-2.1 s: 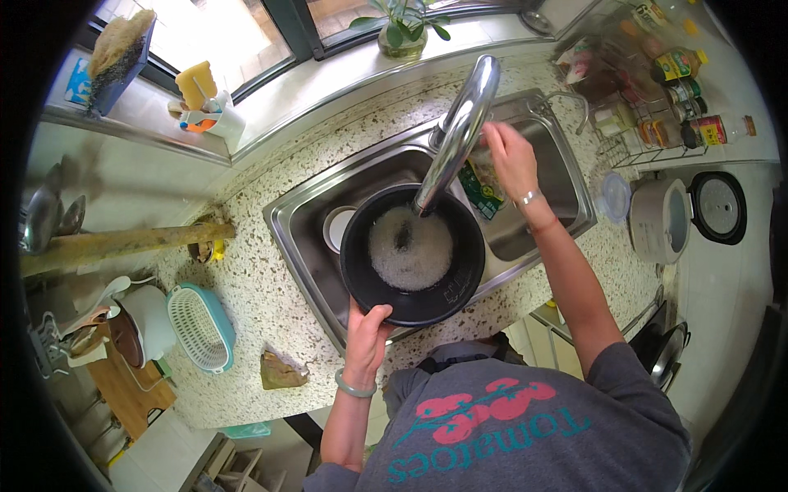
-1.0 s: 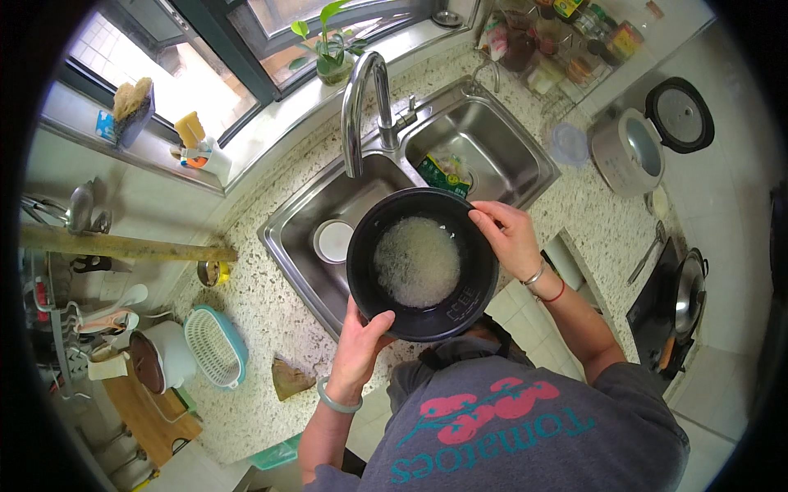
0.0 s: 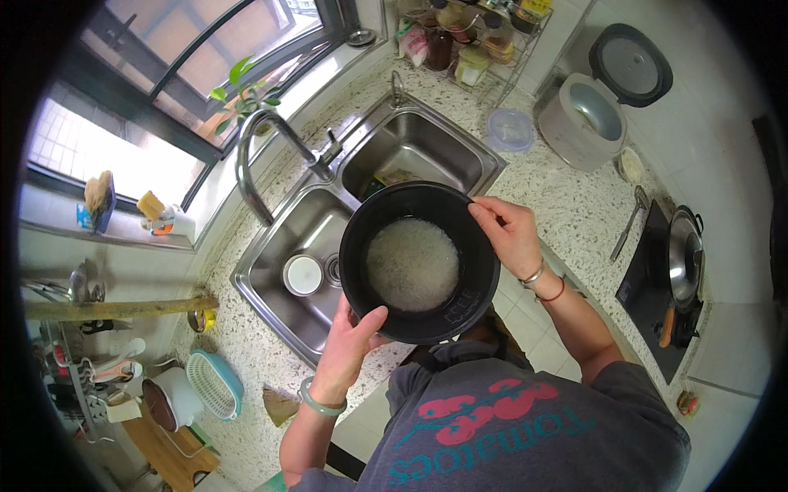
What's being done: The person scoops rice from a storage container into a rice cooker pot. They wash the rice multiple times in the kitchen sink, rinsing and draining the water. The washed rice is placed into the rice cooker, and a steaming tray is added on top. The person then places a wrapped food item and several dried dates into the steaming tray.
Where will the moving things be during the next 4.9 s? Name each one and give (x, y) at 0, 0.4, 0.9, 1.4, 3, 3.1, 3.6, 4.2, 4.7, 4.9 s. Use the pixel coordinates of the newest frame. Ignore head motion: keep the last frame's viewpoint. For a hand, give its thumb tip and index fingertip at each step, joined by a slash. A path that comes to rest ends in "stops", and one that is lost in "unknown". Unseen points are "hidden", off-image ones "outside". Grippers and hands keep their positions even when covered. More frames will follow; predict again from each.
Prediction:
black rice cooker inner pot with rice: (419, 262) (495, 201) (512, 184) (559, 147) (600, 107) (600, 108) (593, 113) stops
left hand: (382, 308)/(377, 281) (453, 244)/(447, 228) (484, 215)/(474, 207) (523, 174)/(506, 154) (569, 94)/(563, 74) (569, 95)/(562, 75) (564, 102)/(556, 82) stops
right hand: (474, 208)/(475, 203) (539, 159)/(538, 155) (547, 148)/(545, 147) (600, 131)/(598, 131) (629, 120)/(628, 121) (628, 121)/(627, 122) (621, 127)/(622, 126) (618, 132)/(620, 131) (617, 130)/(620, 129) (622, 121)/(623, 116)

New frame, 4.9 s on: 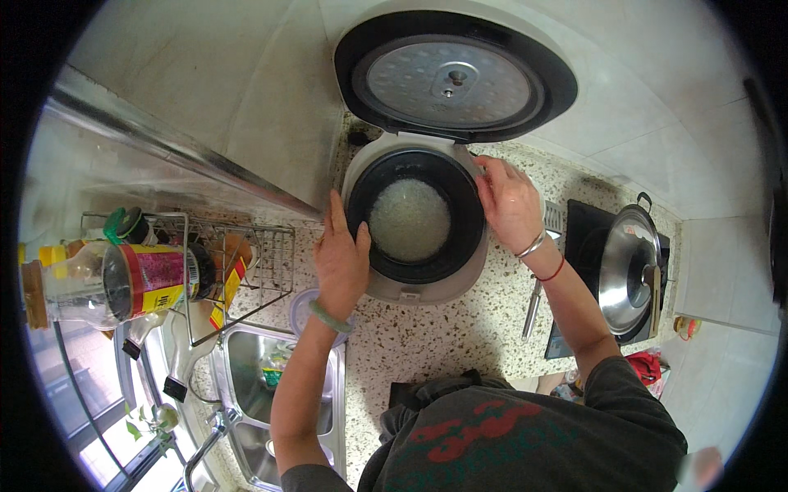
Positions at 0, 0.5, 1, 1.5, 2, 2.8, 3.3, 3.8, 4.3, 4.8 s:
left hand: (362, 227)/(329, 194) (358, 233)/(333, 209) (358, 235)/(335, 209) (354, 240)/(329, 214) (357, 245)/(331, 217) (351, 247)/(331, 219) (351, 252)/(333, 224) (343, 274)/(321, 245) (350, 282)/(332, 251) (347, 284)/(335, 257)
right hand: (478, 184)/(476, 172) (417, 223)/(408, 228) (420, 205)/(421, 202) (401, 181)/(396, 191) (414, 216)/(408, 226) (415, 199)/(420, 197) (422, 201)/(423, 201) (412, 176)/(407, 174) (427, 189)/(422, 188) (422, 189)/(422, 187)

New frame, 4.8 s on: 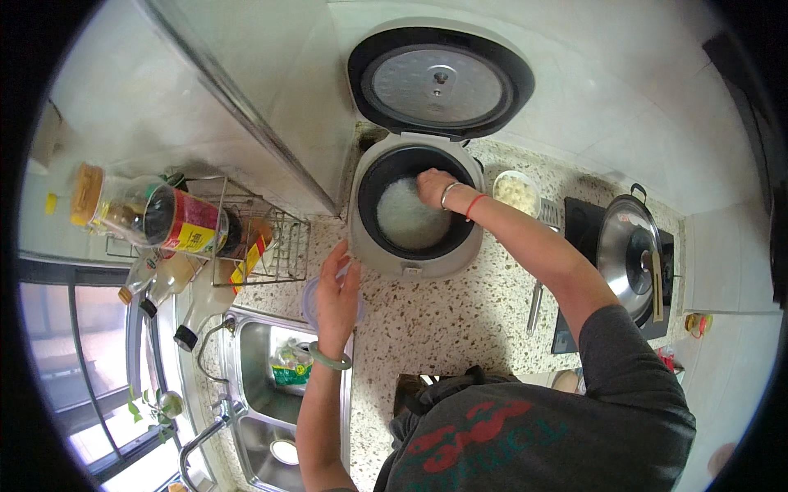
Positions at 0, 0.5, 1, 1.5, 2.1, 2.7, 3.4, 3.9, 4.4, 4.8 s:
black rice cooker inner pot with rice: (417, 205) (417, 205) (417, 205) (417, 205) (417, 205) (417, 205) (415, 202) (415, 200) (417, 285) (345, 418)
left hand: (355, 266)/(345, 242) (351, 241)/(347, 222) (350, 236)/(346, 219) (344, 239)/(340, 220) (354, 241)/(351, 224) (353, 246)/(351, 228) (373, 228)/(356, 210) (371, 228)/(357, 207) (366, 334)/(353, 303) (347, 457)/(327, 435)
right hand: (425, 191)/(425, 190) (404, 238)/(406, 244) (388, 229)/(390, 236) (426, 176)/(418, 184) (460, 161)/(452, 163) (439, 176)/(433, 176) (460, 170)/(469, 164) (461, 164)/(467, 159) (472, 214)/(478, 202) (346, 378)/(345, 366)

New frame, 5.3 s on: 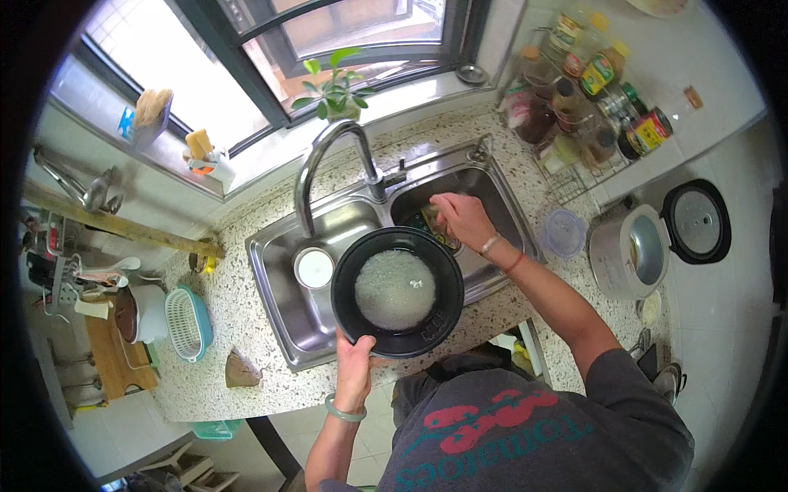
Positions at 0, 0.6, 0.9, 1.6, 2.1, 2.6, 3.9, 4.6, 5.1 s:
black rice cooker inner pot with rice: (398, 292) (347, 267) (345, 258) (342, 258) (353, 268) (440, 275) (655, 249) (642, 249) (647, 247)
left hand: (371, 340)/(357, 309) (331, 310)/(320, 289) (327, 301)/(318, 283) (324, 300)/(316, 282) (333, 310)/(323, 289) (403, 314)/(397, 287) (628, 231)/(631, 208) (618, 235)/(618, 202) (629, 229)/(634, 209)
right hand: (438, 199)/(435, 208) (401, 164)/(410, 169) (405, 165)/(412, 170) (409, 163)/(412, 170) (405, 177)/(415, 183) (491, 245)/(494, 237) (672, 266)/(672, 267) (656, 269)/(659, 268) (617, 267)/(614, 268)

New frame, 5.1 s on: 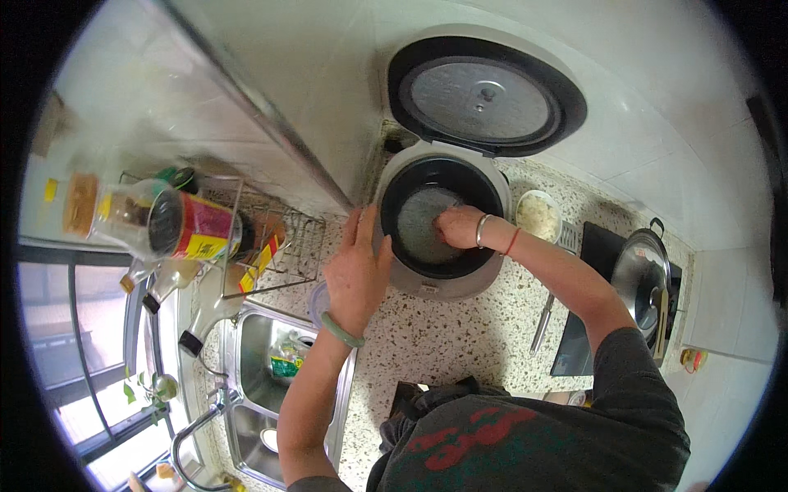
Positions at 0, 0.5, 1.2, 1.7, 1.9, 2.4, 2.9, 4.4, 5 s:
cream perforated steaming tray: hidden hidden hidden hidden hidden (90, 194) (447, 207) (442, 215) (442, 215)
left hand: (385, 240)/(368, 207) (383, 270)/(378, 236) (43, 215)/(60, 173) unknown
right hand: (447, 235)/(447, 234) (450, 217)/(449, 213) unknown

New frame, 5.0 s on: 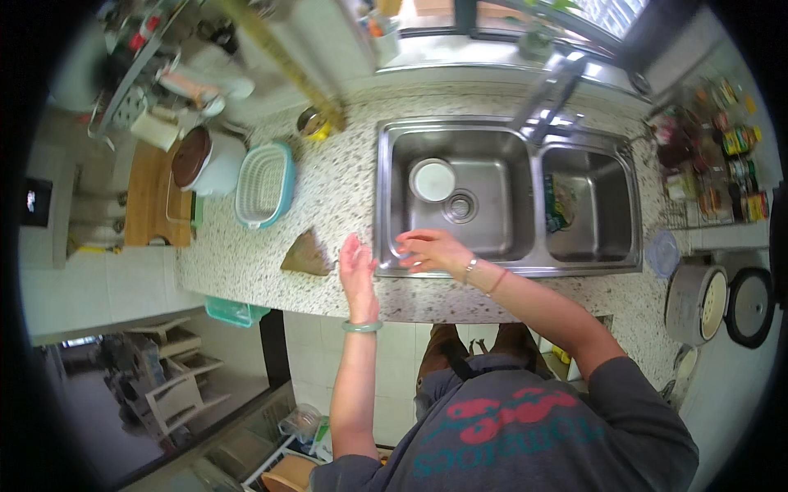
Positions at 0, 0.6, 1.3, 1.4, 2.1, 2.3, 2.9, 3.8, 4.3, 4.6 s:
leaf-wrapped rice dumpling: (305, 255) (310, 252) (425, 211) (468, 215) (687, 282) (697, 292) (724, 303) (706, 299) stops
left hand: (366, 247)/(355, 235) (298, 253)/(297, 252) (389, 197)/(425, 191) (432, 196)/(467, 194) (680, 250)/(680, 260) (695, 263)/(692, 274) (734, 290)/(723, 293) (711, 300)/(701, 290) (702, 295)/(704, 281) (697, 292)/(708, 283)
right hand: (406, 240)/(400, 240) (316, 255)/(326, 237) (443, 256)/(452, 211) (479, 266)/(490, 225) (669, 327)/(669, 320) (681, 326)/(682, 323) (712, 324)/(710, 318) (703, 309)/(701, 307) (697, 309)/(698, 306) (694, 313)/(701, 308)

